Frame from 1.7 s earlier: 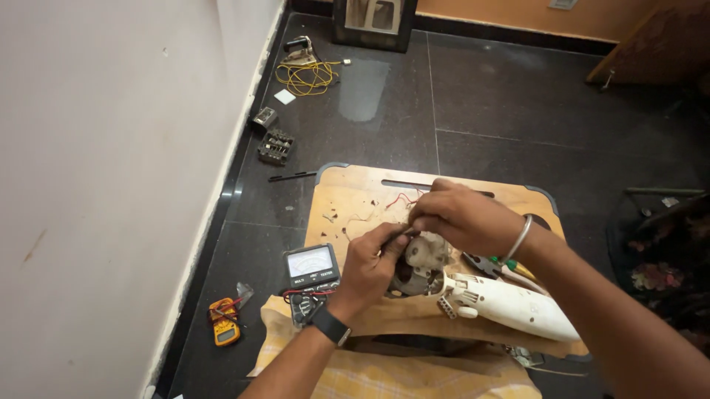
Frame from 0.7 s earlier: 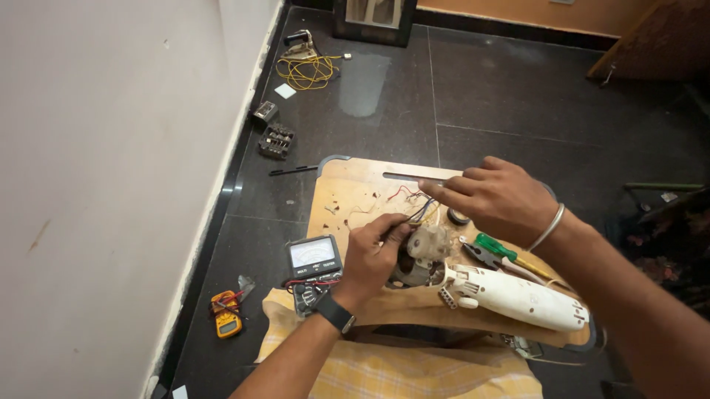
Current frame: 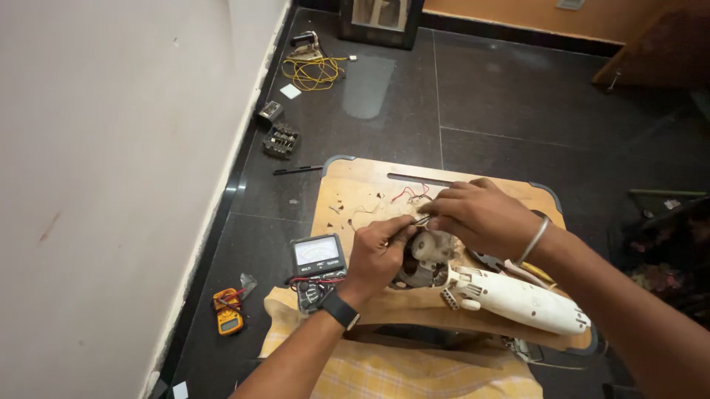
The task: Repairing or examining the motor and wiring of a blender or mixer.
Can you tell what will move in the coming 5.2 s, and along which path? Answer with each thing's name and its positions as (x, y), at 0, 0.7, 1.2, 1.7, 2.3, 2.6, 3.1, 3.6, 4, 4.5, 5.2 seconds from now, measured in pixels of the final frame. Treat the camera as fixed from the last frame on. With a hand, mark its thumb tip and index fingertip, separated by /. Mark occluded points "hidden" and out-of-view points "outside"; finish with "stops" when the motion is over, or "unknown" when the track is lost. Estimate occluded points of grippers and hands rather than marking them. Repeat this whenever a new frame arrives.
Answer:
yellow, blue and black motor wires: (422, 221) (429, 216) (422, 227) (434, 216) (399, 184) (400, 181) (399, 183) (401, 182) (402, 184) stops
white sleeved cable: (441, 211) (441, 211) (441, 211) (441, 211) (441, 211) (439, 198) (502, 218) (470, 205) (470, 205) (470, 205) (505, 227)
short red wire piece: (404, 194) (404, 194) (404, 194) (404, 194) (404, 194) (404, 194) (404, 194) (404, 194) (404, 194) (404, 194) (481, 179)
left hand: (412, 230)/(414, 218) (412, 227)/(412, 217) (409, 227)/(410, 219) (409, 224)/(409, 220) (396, 214)/(394, 216) (399, 212)/(394, 217) (399, 213)/(394, 218) (399, 218)/(397, 220) stops
right hand: (432, 227)/(423, 208) (445, 218)/(447, 221) (459, 237)/(465, 229) (482, 222)/(473, 204) (459, 222)/(457, 227) (437, 206)/(434, 211) (505, 210)/(505, 204) (498, 249)/(491, 244) (456, 266)/(459, 253) (437, 286)/(452, 251) (448, 273)/(452, 250)

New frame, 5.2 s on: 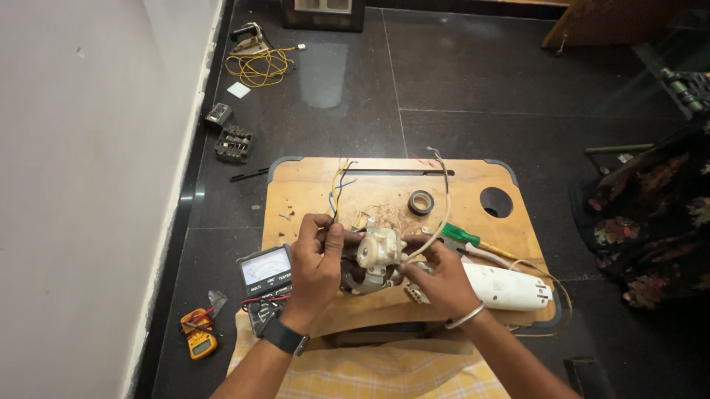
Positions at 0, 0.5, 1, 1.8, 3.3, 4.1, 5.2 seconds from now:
metal motor with white plastic housing: (375, 258) (375, 257) (376, 257) (372, 254) (358, 270) (357, 273) (367, 258)
white sleeved cable: (445, 219) (450, 228) (441, 225) (440, 227) (341, 257) (343, 232) (355, 259)
short red wire piece: (428, 164) (470, 207) stops
left hand: (339, 224)/(338, 226) (341, 224)/(338, 228) (341, 223)/(340, 227) (340, 223)/(336, 225) (347, 227)/(342, 226) (342, 229)/(342, 225) (349, 234)/(339, 225)
right hand: (401, 269)/(404, 244) (441, 243)/(428, 233) (536, 226)/(589, 191) (429, 250)/(428, 221) (355, 270)/(355, 256) (341, 231)/(347, 228) (359, 231)/(359, 219)

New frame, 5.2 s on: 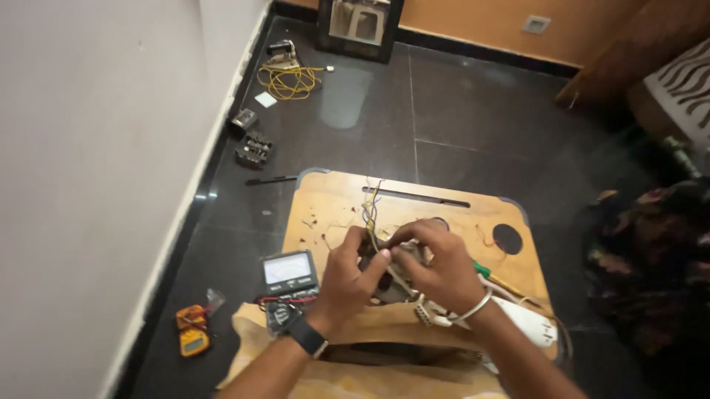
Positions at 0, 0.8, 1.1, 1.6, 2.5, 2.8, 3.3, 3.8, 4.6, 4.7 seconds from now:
metal motor with white plastic housing: (399, 275) (396, 273) (401, 269) (401, 269) (399, 271) (393, 274) (384, 280) (404, 268) stops
white sleeved cable: (394, 273) (390, 277) (393, 278) (392, 279) (392, 274) (396, 275) (395, 255) (463, 318) (435, 321) (436, 319)
left hand: (386, 250)/(376, 241) (376, 251)/(372, 240) (375, 250)/(372, 240) (375, 250)/(372, 242) (386, 243)/(377, 236) (388, 245)/(374, 239) (384, 241)/(377, 232) (390, 259)/(380, 225) (387, 265)/(384, 228) (390, 265)/(384, 228)
right hand: (396, 248)/(396, 238) (406, 257)/(401, 243) (396, 275)/(403, 239) (396, 276)/(403, 246) (387, 225)/(380, 213) (390, 240)/(391, 221) (395, 267)/(401, 244) (478, 301)/(467, 285) (475, 306)/(460, 281) (474, 299)/(460, 279)

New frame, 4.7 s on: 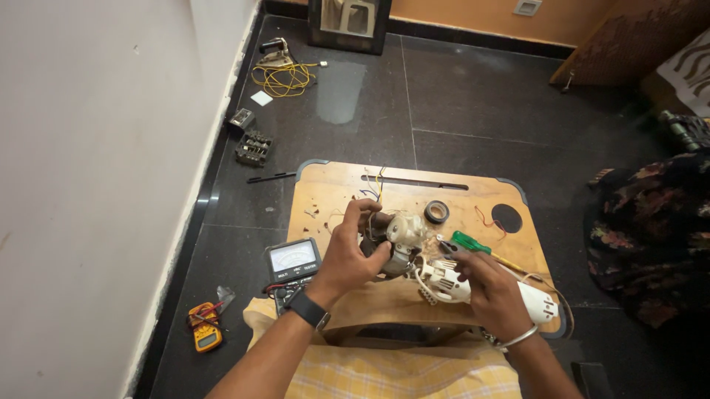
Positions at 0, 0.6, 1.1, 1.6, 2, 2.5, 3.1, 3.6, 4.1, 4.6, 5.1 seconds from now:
metal motor with white plastic housing: (403, 242) (402, 240) (405, 239) (383, 250) (389, 253) (401, 244) (399, 241) (399, 241) (398, 242) (396, 244) (390, 246)
yellow, blue and black motor wires: (376, 187) (374, 186) (377, 190) (373, 185) (370, 181) (378, 194) (378, 188) (378, 189) (374, 189) (370, 191) (359, 188)
white sleeved cable: (435, 295) (433, 301) (427, 246) (362, 227) (380, 231) (388, 237) (481, 246) (472, 243) (459, 232) (433, 247) (405, 214)
left hand: (386, 243)/(378, 208) (383, 245)/(379, 209) (396, 253)/(393, 224) (404, 260)/(396, 228) (402, 251)/(397, 239) (402, 255)/(404, 239) (381, 251)/(392, 207) (391, 248)/(392, 208) (401, 246)/(388, 209) (386, 237)/(384, 207) (371, 219)/(362, 200)
right hand: (471, 273)/(456, 255) (453, 278)/(444, 272) (439, 236)/(432, 237) (372, 223)/(364, 216) (371, 212)/(361, 199) (408, 269)/(412, 255) (478, 250)/(467, 241) (475, 249)/(463, 237) (439, 229)/(441, 214) (430, 228)/(422, 232) (408, 221)/(396, 219)

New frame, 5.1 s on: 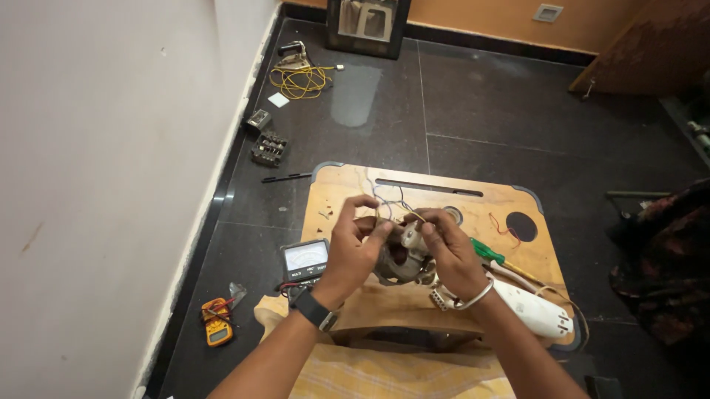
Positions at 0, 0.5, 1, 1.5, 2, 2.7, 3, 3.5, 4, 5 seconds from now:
yellow, blue and black motor wires: (377, 194) (370, 196) (381, 196) (382, 197) (373, 195) (360, 190) (364, 193) (363, 193) (367, 196) (379, 201)
white sleeved cable: (422, 221) (434, 215) (427, 217) (412, 247) (414, 250) (411, 241) (415, 246) (415, 246) (410, 256) (406, 276)
left hand: (387, 224)/(379, 206) (386, 226)/(392, 226) (390, 224)/(398, 225) (398, 228)/(403, 227) (395, 226)/(400, 229) (387, 217)/(391, 223) (389, 219)/(394, 224) (390, 220)/(391, 227) (390, 231)/(391, 233) (392, 244)/(395, 244)
right hand: (424, 228)/(412, 225) (434, 217)/(426, 218) (428, 221)/(423, 212) (406, 242)/(410, 237) (428, 240)/(430, 238) (491, 268)/(468, 267) (477, 248)/(475, 235) (449, 258)/(437, 254) (517, 282)/(494, 284) (442, 252)/(443, 239)

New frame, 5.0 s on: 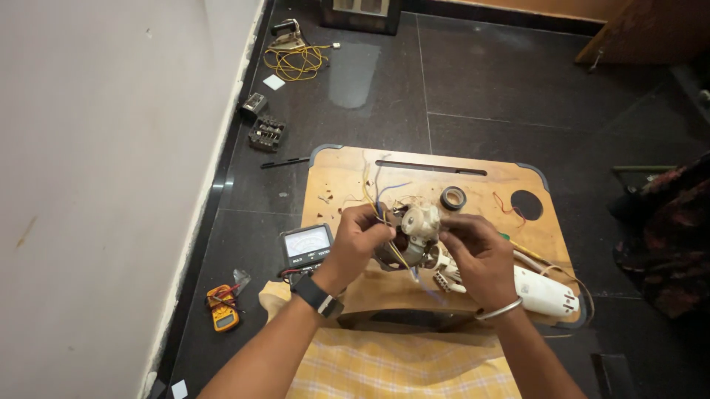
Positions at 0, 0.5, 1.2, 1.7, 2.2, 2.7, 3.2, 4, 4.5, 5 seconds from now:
metal motor with white plastic housing: (413, 235) (412, 235) (416, 237) (415, 237) (414, 237) (414, 238) (414, 237) (413, 237) (423, 232) (434, 226)
yellow, blue and black motor wires: (374, 185) (376, 187) (378, 188) (378, 188) (378, 189) (377, 187) (373, 187) (366, 184) (377, 178) (387, 176)
white sleeved cable: (405, 263) (410, 263) (417, 270) (417, 272) (425, 257) (424, 256) (427, 251) (419, 249) (422, 251) (430, 249)
left hand: (389, 230)/(392, 230) (398, 230)/(400, 229) (402, 232)/(403, 230) (401, 232)/(403, 230) (403, 233)/(402, 231) (402, 232)/(401, 230) (400, 228)/(399, 229) (387, 219)/(390, 222) (388, 215)/(386, 218) (396, 211)/(385, 219)
right hand: (442, 236)/(443, 222) (459, 276)/(457, 263) (441, 301)/(441, 287) (455, 291)/(446, 284) (472, 237)/(470, 228) (468, 235)/(464, 228) (471, 227)/(467, 221) (463, 216)/(461, 203) (451, 236)/(453, 206) (458, 227)/(460, 216)

